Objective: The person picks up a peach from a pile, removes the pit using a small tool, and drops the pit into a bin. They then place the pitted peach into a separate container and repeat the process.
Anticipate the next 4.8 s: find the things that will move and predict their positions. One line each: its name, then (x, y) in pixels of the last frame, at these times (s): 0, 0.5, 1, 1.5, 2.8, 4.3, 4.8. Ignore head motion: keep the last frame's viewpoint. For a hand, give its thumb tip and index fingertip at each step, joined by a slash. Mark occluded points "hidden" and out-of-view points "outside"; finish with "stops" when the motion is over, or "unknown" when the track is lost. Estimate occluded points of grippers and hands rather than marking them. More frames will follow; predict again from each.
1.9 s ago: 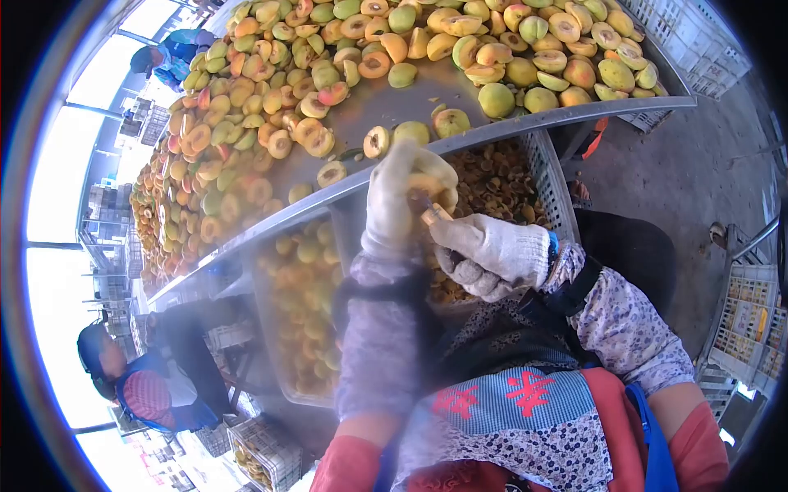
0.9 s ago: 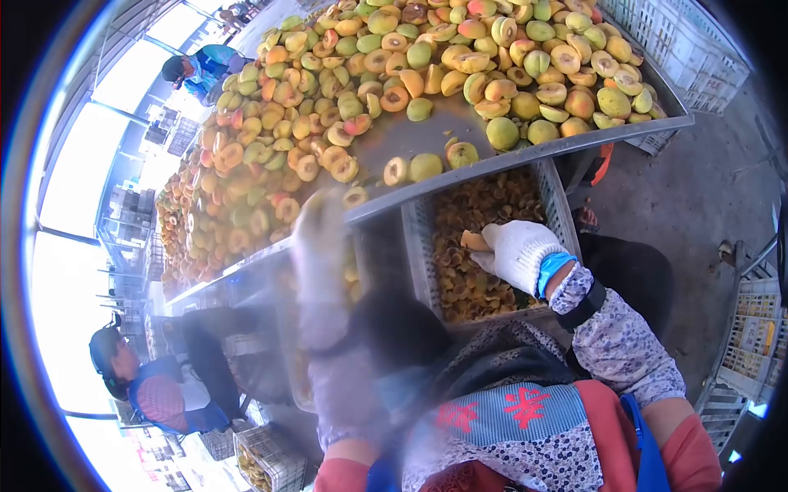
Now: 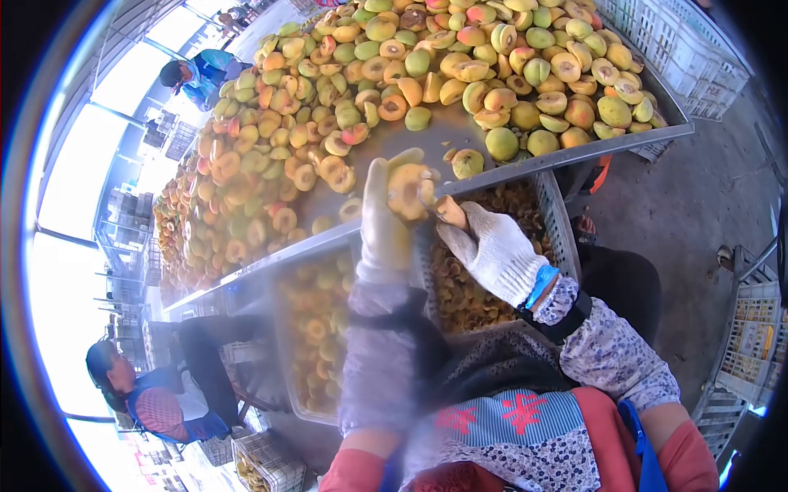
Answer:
wooden-handled pitting tool: (448, 212) (435, 227) (447, 220) (444, 230) (455, 233) (449, 245) (446, 244)
yellow-green peach half: (410, 191) (414, 207) (418, 200) (420, 215) (434, 217) (430, 225) (428, 226)
left hand: (376, 161)/(415, 157) (376, 185)/(413, 180) (378, 179)/(413, 166) (382, 184)/(420, 186) (398, 188)/(438, 191) (399, 190)/(425, 191) (400, 186)/(428, 192)
right hand: (444, 229)/(460, 229) (431, 248)/(440, 248) (434, 237)/(444, 246) (444, 247)/(461, 242) (452, 248)/(464, 248) (439, 260)/(439, 271) (438, 261)/(446, 268)

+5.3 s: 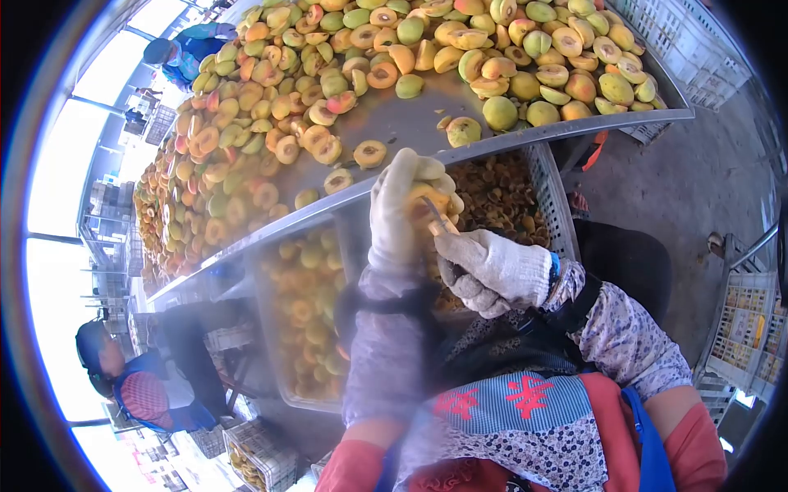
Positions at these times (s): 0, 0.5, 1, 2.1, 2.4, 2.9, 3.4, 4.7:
wooden-handled pitting tool: (442, 226) (442, 233) (474, 236) (451, 193) (434, 198) (428, 216) (430, 221) (429, 238)
yellow-green peach half: (426, 203) (433, 210) (308, 220) hidden hidden hidden hidden hidden
yellow peach half: hidden hidden hidden (345, 153) (403, 180) (409, 193) (412, 192) (399, 212)
left hand: (408, 152)/(435, 173) (422, 158)/(447, 187) (274, 187)/(295, 188) (339, 132)/(348, 127) (362, 143)/(408, 140) (395, 161)/(415, 167) (367, 156)/(412, 164) (352, 168)/(388, 189)
right hand: (437, 239)/(455, 281) (439, 244)/(457, 286) (470, 248)/(491, 243) (446, 215)/(454, 223) (435, 221)/(453, 212) (423, 230)/(430, 228) (424, 234)/(426, 243) (427, 256)/(443, 272)

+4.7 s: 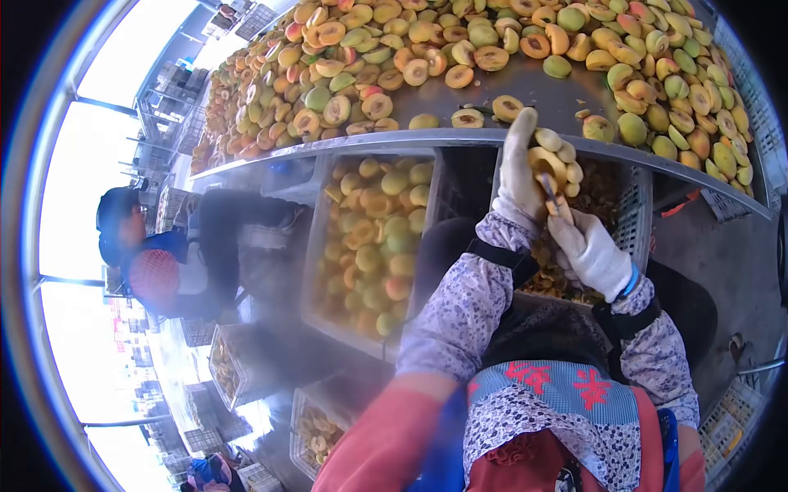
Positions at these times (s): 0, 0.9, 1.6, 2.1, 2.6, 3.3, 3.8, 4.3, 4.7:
wooden-handled pitting tool: (558, 207) (580, 222) (680, 158) (692, 152) (606, 153) (595, 176) (580, 184) (573, 194) (572, 197)
yellow peach half: (545, 170) (474, 144) hidden hidden hidden hidden hidden hidden hidden
yellow peach half: hidden hidden hidden (610, 77) (602, 125) (590, 145) (586, 148) (575, 161) (568, 163)
left hand: (518, 110)/(543, 145) (440, 91)/(474, 111) (672, 129)/(669, 112) (606, 70)/(599, 68) (583, 71)/(609, 94) (587, 102)/(585, 111) (577, 100)/(586, 126) (579, 107)/(584, 138) (566, 111)/(584, 131)
right hand: (552, 222)/(554, 244) (580, 238)/(593, 239) (676, 169)/(673, 163) (685, 162)/(681, 172) (603, 170)/(605, 168) (591, 190)/(582, 187) (575, 192)/(555, 207) (566, 207)/(563, 242) (569, 212)/(565, 250)

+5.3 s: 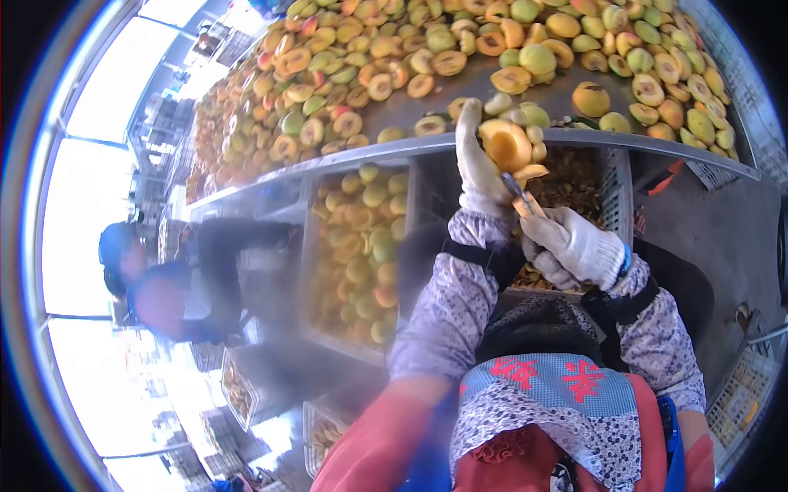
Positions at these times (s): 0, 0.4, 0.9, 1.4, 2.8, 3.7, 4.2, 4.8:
wooden-handled pitting tool: (527, 205) (547, 228) (528, 220) (552, 190) (536, 176) (517, 197) (548, 212) (522, 218)
orange-yellow peach half: (511, 80) (511, 80) (511, 80) (522, 85) (530, 146) (513, 170) (351, 191) hidden
left hand: (461, 99)/(500, 104) (306, 209)/(319, 204) (359, 180)/(357, 176) (530, 85)/(514, 66) (506, 99)/(538, 116) (501, 117)/(525, 144) (320, 169)/(339, 165) (328, 264)/(322, 261)
right hand: (523, 222)/(537, 252) (543, 241)/(559, 235) (529, 235)/(544, 230) (554, 207)/(572, 202) (536, 193)/(543, 201) (522, 209)/(521, 246) (547, 229)/(563, 227) (521, 231)/(538, 224)

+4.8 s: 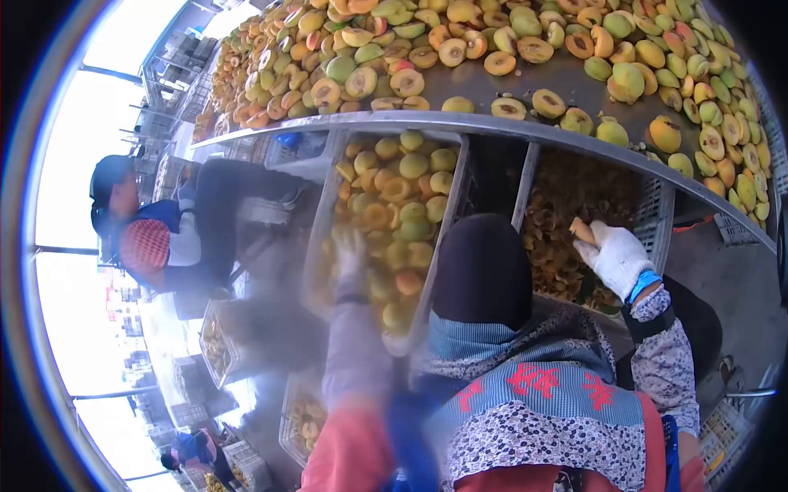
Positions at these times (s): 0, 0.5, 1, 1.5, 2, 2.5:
wooden-handled pitting tool: (582, 231) (588, 223) (634, 202) (645, 178) (628, 184) (626, 194)
pale green peach half: (627, 81) (627, 81) (635, 70) (643, 145) (617, 152) (622, 165)
left hand: (346, 231)/(338, 226) (474, 54)/(459, 51) (655, 83)/(641, 64) (657, 109)/(658, 117) (617, 106)/(635, 126) (627, 120)/(643, 141)
right hand: (580, 244)/(595, 241) (588, 241)/(603, 236) (634, 218)/(644, 220) (641, 196)/(647, 191) (624, 202)/(627, 200) (625, 212)/(630, 212)

